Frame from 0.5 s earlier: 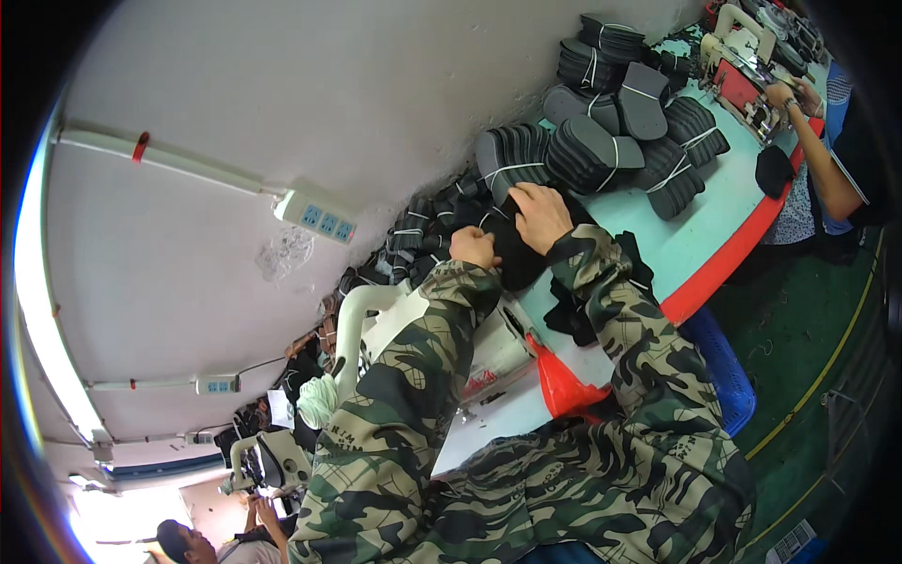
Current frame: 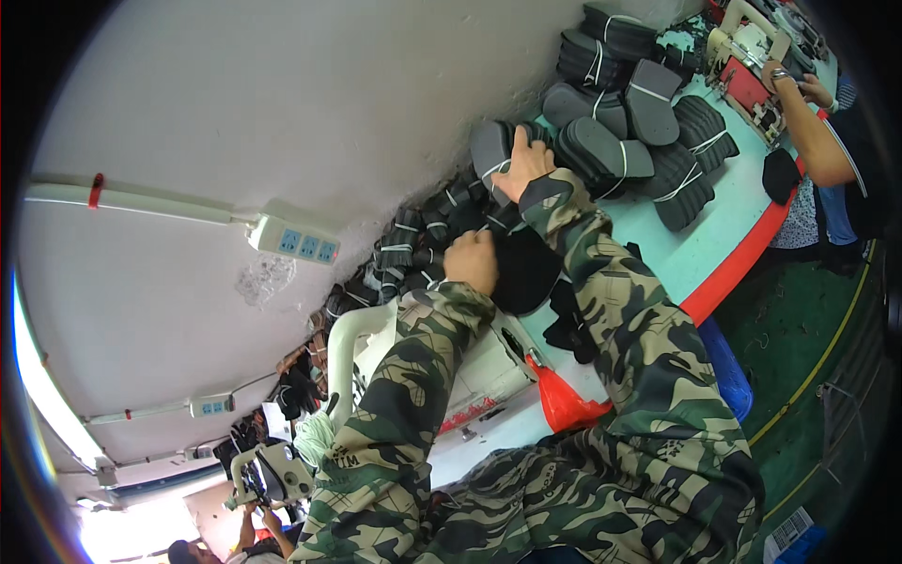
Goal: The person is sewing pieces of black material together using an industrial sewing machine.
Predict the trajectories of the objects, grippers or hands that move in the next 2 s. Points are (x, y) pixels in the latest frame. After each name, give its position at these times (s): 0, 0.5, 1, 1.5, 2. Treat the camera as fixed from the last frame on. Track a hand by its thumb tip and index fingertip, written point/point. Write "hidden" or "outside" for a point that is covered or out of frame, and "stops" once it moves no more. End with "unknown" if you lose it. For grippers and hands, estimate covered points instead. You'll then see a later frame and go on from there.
tied bundle of grey insoles: (507, 155) (523, 150) (557, 90) (533, 120) (533, 120)
small stack of black fabric pieces: hidden hidden (356, 463) (372, 457) (369, 451)
left hand: (491, 257)/(483, 236) (542, 348)/(535, 312) (430, 464)/(425, 460) (388, 451)/(380, 454) (395, 442)/(383, 440)
right hand: (494, 180)/(519, 129) (526, 124)/(537, 110) (544, 117)/(541, 89) (599, 151)/(596, 136) (415, 455)/(418, 444)

